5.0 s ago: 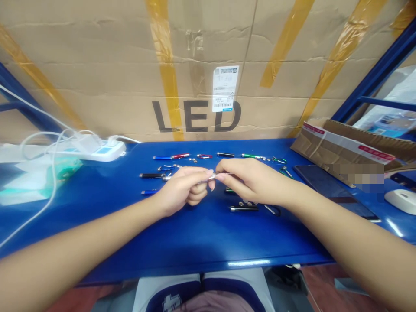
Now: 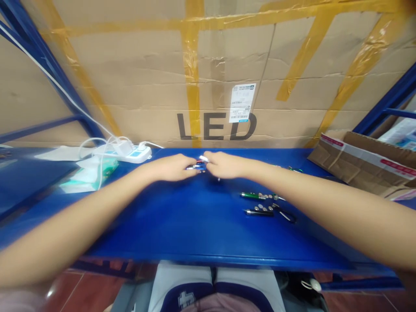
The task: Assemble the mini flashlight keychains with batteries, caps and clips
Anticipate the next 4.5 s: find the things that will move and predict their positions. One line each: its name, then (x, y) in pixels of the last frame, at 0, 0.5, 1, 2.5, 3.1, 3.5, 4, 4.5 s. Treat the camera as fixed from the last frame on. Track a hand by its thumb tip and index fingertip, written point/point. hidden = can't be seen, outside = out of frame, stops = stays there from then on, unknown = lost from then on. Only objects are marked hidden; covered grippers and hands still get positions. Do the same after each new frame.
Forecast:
silver mini flashlight keychain: (204, 159) (236, 145) hidden (237, 152) stops
black mini flashlight keychain: (194, 165) (221, 147) (217, 149) (213, 150) stops
blue mini flashlight keychain: (194, 168) (222, 149) hidden (213, 153) stops
red mini flashlight body: (199, 161) (199, 161) (199, 161) (213, 189) (212, 182) (212, 184) (211, 180) (214, 177)
silver button battery: hidden hidden hidden hidden (235, 181) (237, 179) (234, 176) (229, 172)
left hand: (200, 171)/(197, 172) (225, 153)/(221, 150) (221, 153)/(221, 149) (217, 190)/(215, 192) (219, 182)/(222, 186) (221, 184)/(224, 186) (220, 180)/(222, 185) (219, 177)/(223, 181)
right hand: (207, 165)/(206, 167) (238, 151)/(235, 148) unknown

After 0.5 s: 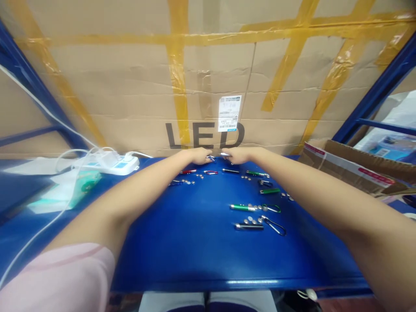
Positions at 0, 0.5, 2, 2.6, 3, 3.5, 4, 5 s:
silver mini flashlight keychain: (225, 154) hidden (224, 164) stops
black mini flashlight keychain: (210, 157) (206, 159) (201, 161) stops
blue mini flashlight keychain: (211, 159) hidden (201, 165) stops
red mini flashlight body: (188, 172) (188, 172) (201, 203) (200, 195) (200, 197) (199, 193) (202, 190) (198, 195)
silver button battery: hidden hidden hidden (224, 192) (226, 191) (222, 189) (216, 186) (209, 193)
left hand: (215, 162)/(211, 159) (210, 163)/(210, 158) (204, 205)/(203, 206) (207, 196)/(210, 200) (208, 198)/(212, 200) (207, 194)/(210, 198) (206, 191)/(211, 194) (212, 202)/(212, 194)

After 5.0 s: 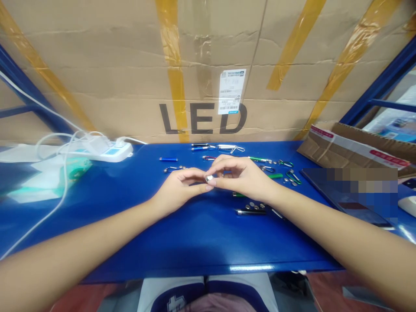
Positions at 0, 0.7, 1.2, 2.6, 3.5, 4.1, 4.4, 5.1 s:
silver button battery: hidden hidden hidden (225, 178) (222, 177) (219, 178) (215, 173) hidden
right hand: (211, 184)/(206, 177) (212, 188)/(205, 176) (213, 185)/(209, 178) (227, 183)/(224, 177) (226, 177)/(224, 180) (219, 171)/(219, 176) (217, 166)/(216, 166) (221, 168)/(216, 163)

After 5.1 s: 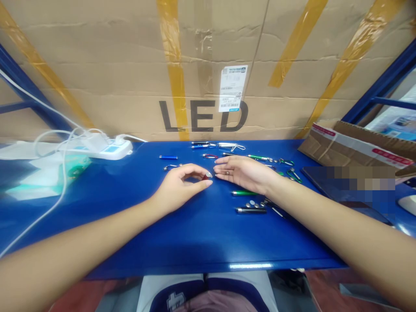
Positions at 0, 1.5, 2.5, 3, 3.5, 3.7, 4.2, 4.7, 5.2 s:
silver button battery: hidden hidden hidden hidden hidden (226, 171) (226, 170) (221, 169) (210, 176)
right hand: (221, 166)/(216, 161) (210, 173)/(207, 169) (212, 174)/(207, 168) (224, 173)/(222, 172) (224, 169)/(225, 172) (225, 168)/(226, 173) (226, 168)/(225, 171) (221, 169)/(222, 170) (213, 177)/(211, 177)

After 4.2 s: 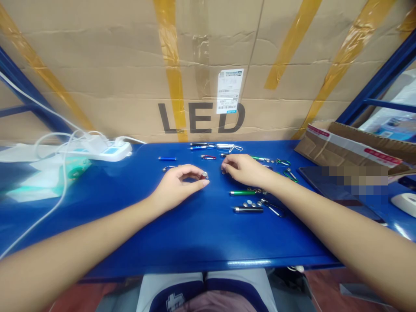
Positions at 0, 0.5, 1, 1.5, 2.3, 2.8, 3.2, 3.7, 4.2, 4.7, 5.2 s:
red mini flashlight body: (196, 177) (196, 177) (197, 178) (196, 177) (194, 171) (193, 168) (193, 170) (190, 175) stops
flashlight cap with red carabiner clip: (208, 157) (208, 157) (208, 157) (208, 157) (207, 156) (208, 167) (209, 168) (214, 180) (215, 182) (214, 178) (213, 170)
silver button battery: (224, 171) (218, 169) (207, 176) (206, 175) hidden hidden hidden hidden hidden hidden hidden
left hand: (209, 182)/(205, 177) (210, 184)/(206, 178) (211, 185)/(207, 180) (210, 183)/(207, 179) (206, 173)/(205, 169) (202, 167)/(203, 168) (205, 170)/(208, 174) (208, 178)/(210, 176) (207, 177)/(205, 181) (209, 179)/(206, 181) (207, 179)/(205, 175)
right hand: (223, 168)/(223, 171) (218, 170)/(219, 171) (210, 177)/(209, 178) (212, 176)/(206, 178) (206, 160)/(207, 158) (207, 165)/(210, 165) (209, 167)/(208, 167) (205, 173)/(213, 168) (206, 169)/(212, 174) (208, 172)/(213, 168) (212, 165)/(215, 169)

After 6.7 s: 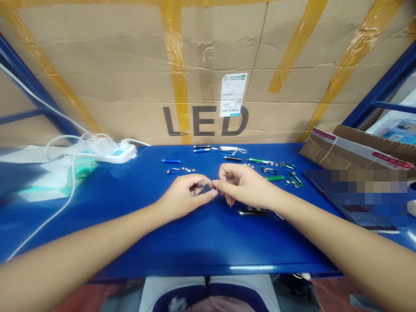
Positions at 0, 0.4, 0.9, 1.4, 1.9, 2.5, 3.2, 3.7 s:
red mini flashlight body: (200, 185) (198, 183) (198, 181) (206, 181) (204, 185) (203, 195) (207, 188) (205, 188)
left hand: (217, 192)/(213, 191) (213, 182)/(213, 187) (213, 179)/(211, 188) (209, 179)/(207, 194) (214, 185)/(216, 190) (214, 183)/(217, 197) (215, 190)/(216, 194) (216, 188)/(217, 191)
right hand: (213, 186)/(225, 184) (217, 181)/(212, 180) (216, 185)/(219, 189) (218, 179)/(224, 188) (220, 184)/(224, 187) (217, 186)/(218, 193) (215, 186)/(229, 195) (210, 183)/(224, 193)

